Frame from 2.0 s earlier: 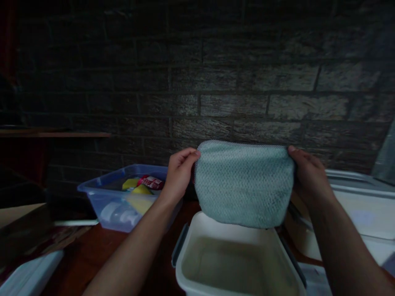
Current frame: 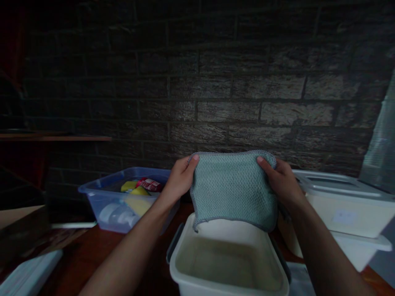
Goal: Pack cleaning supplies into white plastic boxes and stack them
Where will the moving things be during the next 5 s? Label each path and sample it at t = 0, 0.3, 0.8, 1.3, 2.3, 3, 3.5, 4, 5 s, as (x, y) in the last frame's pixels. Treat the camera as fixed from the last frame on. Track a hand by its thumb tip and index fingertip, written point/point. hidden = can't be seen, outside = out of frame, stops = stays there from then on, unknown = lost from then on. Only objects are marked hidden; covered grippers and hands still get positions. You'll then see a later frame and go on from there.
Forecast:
teal cleaning cloth: (233, 187) (233, 201) (226, 186) (229, 194) (232, 169) (231, 178) (239, 181) (239, 182) (230, 169)
left hand: (200, 157)/(201, 169) (197, 162)/(201, 170) (208, 175)/(210, 165) (203, 160)/(203, 163) (198, 163)/(195, 153) (198, 159)/(195, 151) (194, 159)/(196, 153) (193, 157)/(199, 157) (197, 154)/(190, 164)
right hand: (259, 160)/(259, 168) (256, 166)/(253, 167) (263, 162)/(259, 162) (260, 168)/(256, 167) (277, 162)/(278, 142) (273, 161)/(271, 154) unknown

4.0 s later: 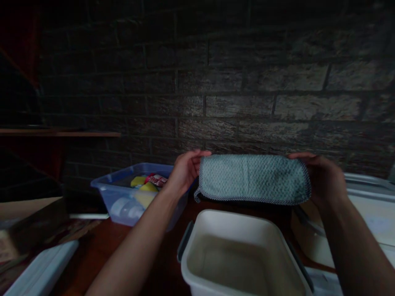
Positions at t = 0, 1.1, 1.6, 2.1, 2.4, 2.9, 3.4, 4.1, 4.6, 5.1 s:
teal cleaning cloth: (253, 179) (243, 165) (240, 168) (250, 174) (245, 178) (243, 174) (244, 166) (246, 174) (257, 205) (247, 199)
left hand: (204, 152)/(210, 153) (208, 149)/(201, 160) (201, 149)/(198, 159) (212, 150)/(205, 166) (215, 151)/(206, 167) (211, 151)/(202, 167) (206, 148)/(206, 155) (215, 157)/(214, 158) (243, 180)/(239, 188) (231, 172)/(231, 166)
right hand: (304, 157)/(294, 155) (285, 153)/(284, 157) (293, 150)/(292, 168) (288, 153)/(287, 165) unknown

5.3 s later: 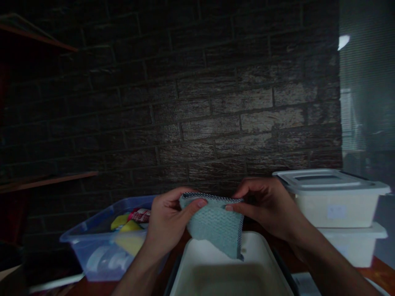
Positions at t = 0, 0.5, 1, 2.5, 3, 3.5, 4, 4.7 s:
teal cleaning cloth: (217, 224) (208, 240) (224, 243) (235, 240) (224, 240) (223, 234) (222, 243) (226, 247)
left hand: (205, 201)/(201, 201) (199, 195)/(198, 192) (205, 204)/(208, 199) (211, 205)/(207, 206) (205, 196)/(204, 191) (203, 194)/(202, 190) (205, 194)/(204, 194) (214, 200)/(215, 197)
right hand: (229, 212)/(234, 207) (231, 206)/(227, 201) (229, 204)/(231, 196) (236, 197)/(239, 202) (236, 194)/(234, 189) (236, 192)/(234, 194) (236, 194)/(236, 198) (232, 204)/(229, 208)

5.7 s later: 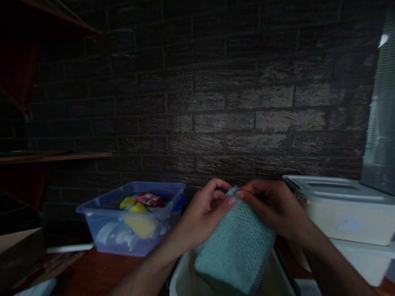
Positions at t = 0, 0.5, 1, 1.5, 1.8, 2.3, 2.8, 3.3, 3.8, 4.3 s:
teal cleaning cloth: (237, 243) (263, 204) (257, 191) (253, 189) (256, 189) (247, 187) (245, 185) (242, 184) (229, 182) (234, 203)
left hand: (236, 202)/(235, 197) (229, 213)/(229, 205) (210, 175)/(214, 189) unknown
right hand: (239, 197)/(238, 204) (292, 159)/(295, 162) (290, 162)/(295, 162) (287, 158)/(289, 163) (293, 156)/(295, 162) (285, 160)/(288, 166) (286, 161)/(289, 166) (279, 161)/(280, 167) (258, 160)/(259, 167) (267, 179)/(269, 185)

